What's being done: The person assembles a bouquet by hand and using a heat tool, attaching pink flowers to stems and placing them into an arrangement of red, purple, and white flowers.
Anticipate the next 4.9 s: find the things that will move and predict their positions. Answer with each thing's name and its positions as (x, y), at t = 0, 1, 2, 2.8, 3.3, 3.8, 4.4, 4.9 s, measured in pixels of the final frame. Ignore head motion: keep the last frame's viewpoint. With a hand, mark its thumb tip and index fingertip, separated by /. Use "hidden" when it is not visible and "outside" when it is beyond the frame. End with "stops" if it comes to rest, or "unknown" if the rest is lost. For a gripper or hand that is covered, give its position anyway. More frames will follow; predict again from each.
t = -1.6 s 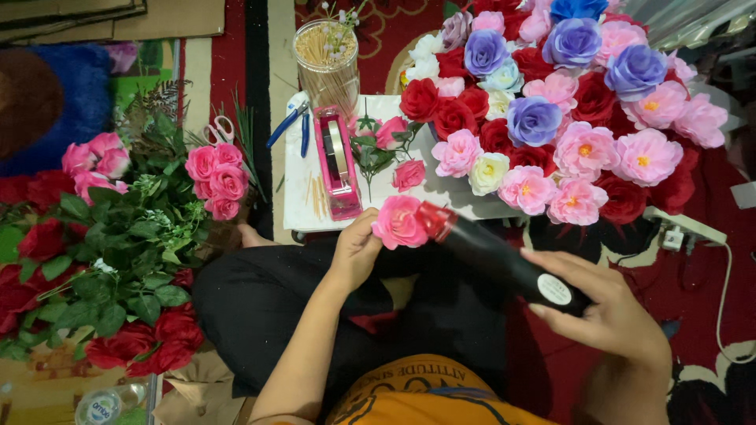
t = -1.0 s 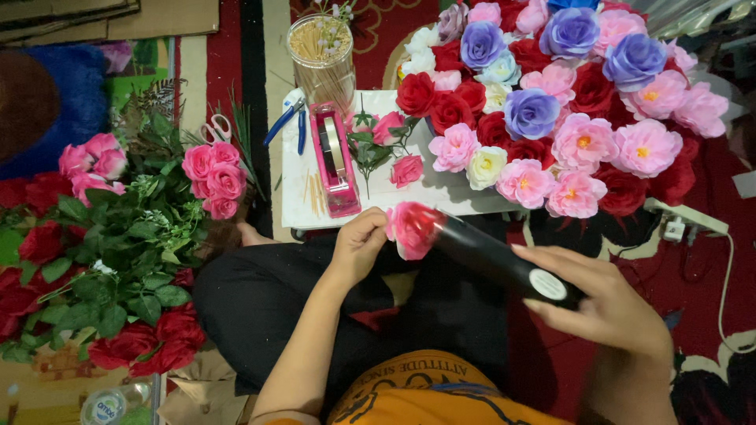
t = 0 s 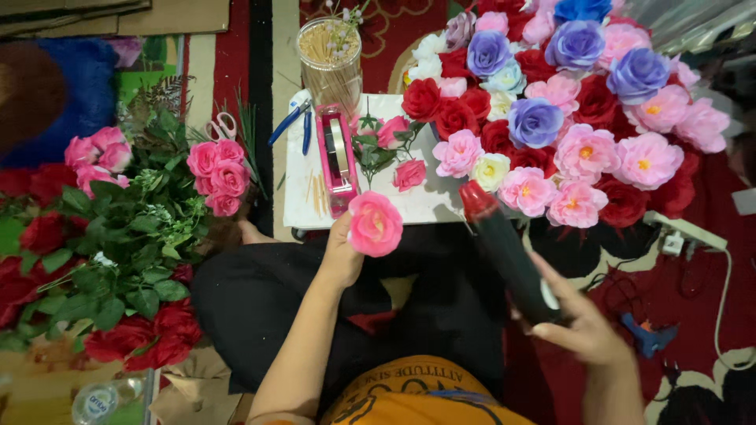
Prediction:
pink artificial rose: (374, 224) (391, 235) (413, 249) (416, 263) (401, 237) (398, 199) (393, 164) (390, 170)
black heat gun with red nozzle: (510, 254) (421, 191) (390, 169) stops
left hand: (378, 227)/(381, 212) (383, 222)/(392, 225) (403, 253)/(405, 229) (397, 248)/(408, 247) (382, 224)/(394, 230) (392, 207)/(395, 193) (371, 176)/(364, 144) (373, 172)/(360, 139)
right hand: (534, 330)/(533, 255) (449, 221)/(427, 186) (404, 266)/(411, 229) (399, 321)/(370, 228) (384, 245)/(368, 224) (375, 207)/(372, 179) (385, 172)/(391, 130) (408, 159)/(405, 141)

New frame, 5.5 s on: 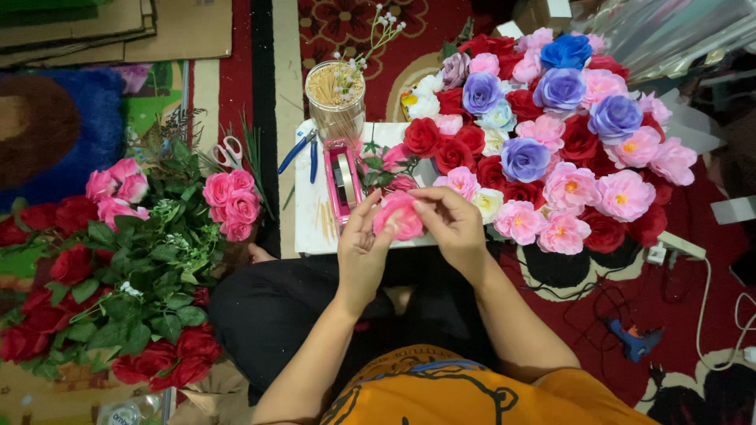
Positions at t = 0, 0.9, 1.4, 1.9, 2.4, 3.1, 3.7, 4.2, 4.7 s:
pink artificial rose: (399, 216) (401, 233) (406, 226) (412, 233) (420, 208) (400, 216) (411, 235) (406, 243) (408, 244)
left hand: (390, 228)/(375, 190) (398, 223)/(399, 204) (395, 230)/(394, 207) (399, 232)/(407, 223) (407, 225)/(410, 223) (389, 229)/(401, 227) (395, 234)/(404, 240) (403, 228)/(406, 230) (398, 230)/(404, 226)
right hand: (415, 204)/(411, 192) (407, 226)/(409, 197) (412, 213)/(408, 197) (431, 216)/(424, 205) (414, 220)/(433, 160) (432, 200)/(390, 183) (415, 269)/(410, 195) (404, 271)/(434, 185) (414, 254)/(422, 192)

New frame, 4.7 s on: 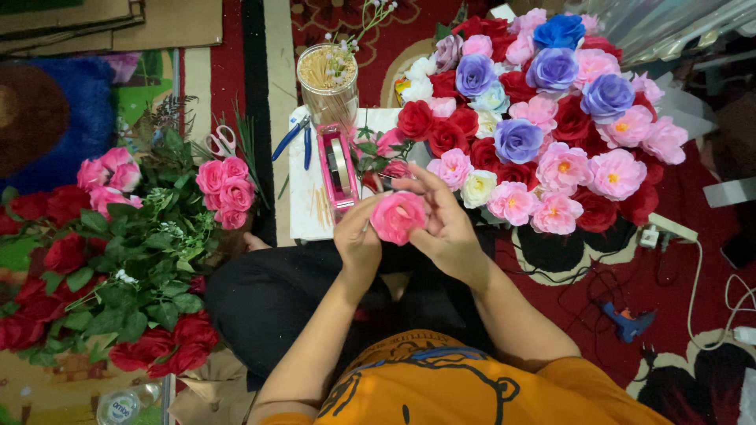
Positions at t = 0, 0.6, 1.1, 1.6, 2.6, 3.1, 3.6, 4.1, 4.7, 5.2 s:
left hand: (389, 204)/(395, 200) (399, 217)/(387, 193) (414, 231)/(396, 195) (409, 229)/(396, 194) (399, 229)/(391, 194) (394, 221)/(397, 203) (409, 219)/(406, 201) (396, 217)/(405, 216) (394, 218)/(406, 215) (395, 223)/(411, 217)
right hand: (404, 227)/(412, 165) (422, 212)/(418, 170) (409, 219)/(414, 179) (415, 218)/(417, 180) (416, 214)/(414, 186) (412, 213)/(405, 189) (416, 204)/(410, 189) (394, 231)/(383, 205) (407, 189)/(400, 175) (406, 192)/(398, 182)

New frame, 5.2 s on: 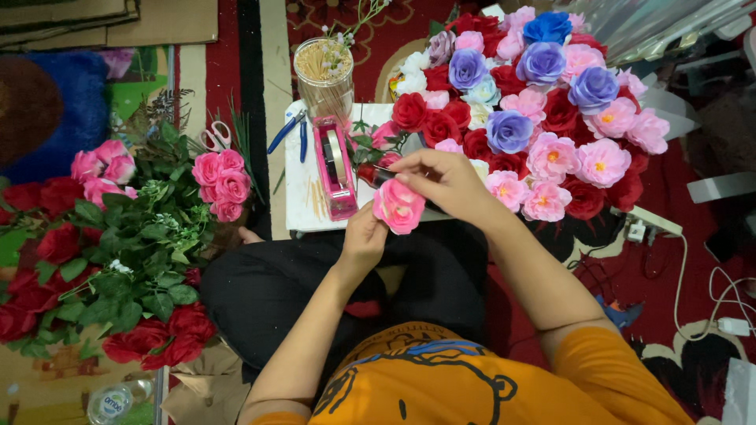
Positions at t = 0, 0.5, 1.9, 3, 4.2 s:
pink artificial rose: (398, 205) (393, 210) (454, 209) (578, 190) (507, 91)
left hand: (389, 211)/(405, 206) (382, 213)/(396, 208) (460, 213)/(457, 206) (519, 188)/(524, 162) (520, 160)/(511, 121)
right hand: (400, 177)/(393, 168) (411, 205)/(393, 166) (492, 219)/(514, 187) (587, 206)/(569, 175) (510, 105)/(494, 80)

